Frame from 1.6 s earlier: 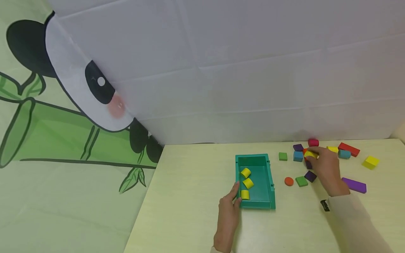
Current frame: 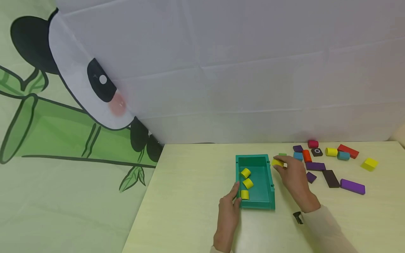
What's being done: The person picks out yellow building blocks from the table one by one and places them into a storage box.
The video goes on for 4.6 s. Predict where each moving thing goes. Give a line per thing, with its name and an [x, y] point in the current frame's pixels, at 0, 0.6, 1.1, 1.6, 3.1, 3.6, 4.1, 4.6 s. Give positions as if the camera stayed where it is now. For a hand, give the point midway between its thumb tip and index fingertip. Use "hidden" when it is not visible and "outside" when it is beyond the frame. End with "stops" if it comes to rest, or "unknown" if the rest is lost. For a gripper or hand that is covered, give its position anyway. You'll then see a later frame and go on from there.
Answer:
yellow cylinder block: [278, 163] [263, 165] [255, 168] [253, 171] hidden hidden hidden hidden
right hand: [267, 162] [253, 163] [246, 166] [245, 169] [244, 171] [243, 172] [243, 171] [243, 168]

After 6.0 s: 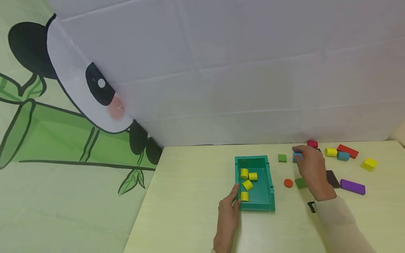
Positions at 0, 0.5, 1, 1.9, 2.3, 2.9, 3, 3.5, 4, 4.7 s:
yellow cylinder block: [331, 153] [331, 153] [331, 153] [329, 155] [327, 155] [326, 158] [326, 158] [326, 155] [318, 153] [300, 157]
right hand: [288, 152] [307, 150] [316, 150] [321, 154] [318, 155] [317, 158] [317, 158] [316, 154] [308, 151] [289, 156]

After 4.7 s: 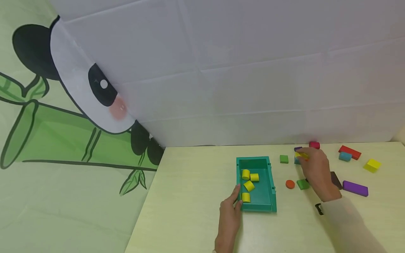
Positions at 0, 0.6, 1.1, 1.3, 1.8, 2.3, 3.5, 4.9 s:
yellow cylinder block: [301, 155] [289, 161] [283, 162] [281, 162] [274, 164] [263, 169] [253, 182] hidden
right hand: [291, 155] [279, 160] [273, 162] [271, 162] [265, 163] [255, 169] [246, 181] [245, 184]

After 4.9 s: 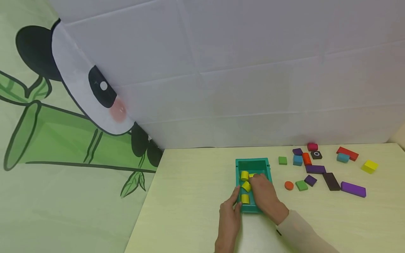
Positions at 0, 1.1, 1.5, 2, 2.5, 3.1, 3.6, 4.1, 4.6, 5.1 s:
yellow cube block: [370, 167] [370, 167] [370, 167] [370, 167] [370, 167] [370, 167] [370, 167] [370, 167] [370, 167] [380, 180]
right hand: [244, 185] [244, 184] [246, 180] [263, 167] [289, 168] [324, 166] [354, 167] [370, 167] [370, 170] [367, 175]

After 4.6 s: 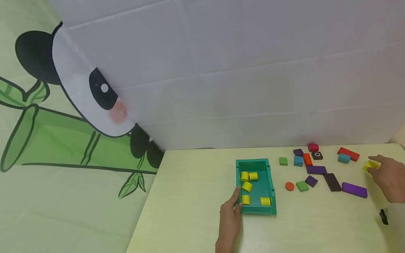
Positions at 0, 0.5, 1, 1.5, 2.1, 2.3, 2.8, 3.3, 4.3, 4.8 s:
yellow cube block: [371, 166] [370, 167] [368, 167] [364, 162] [344, 160] [336, 161] [318, 162] [293, 172] [274, 176] [264, 179]
right hand: [367, 163] [364, 168] [364, 166] [356, 162] [336, 158] [328, 158] [309, 160] [289, 166] [270, 169] [260, 172]

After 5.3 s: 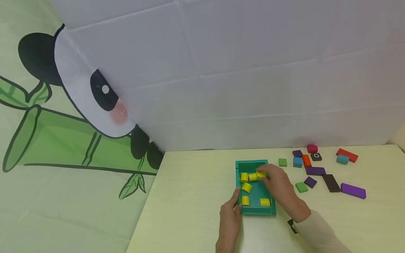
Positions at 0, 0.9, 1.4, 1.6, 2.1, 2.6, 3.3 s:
yellow cube block: [261, 174] [254, 184] hidden hidden hidden hidden hidden
right hand: [252, 174] [247, 180] stops

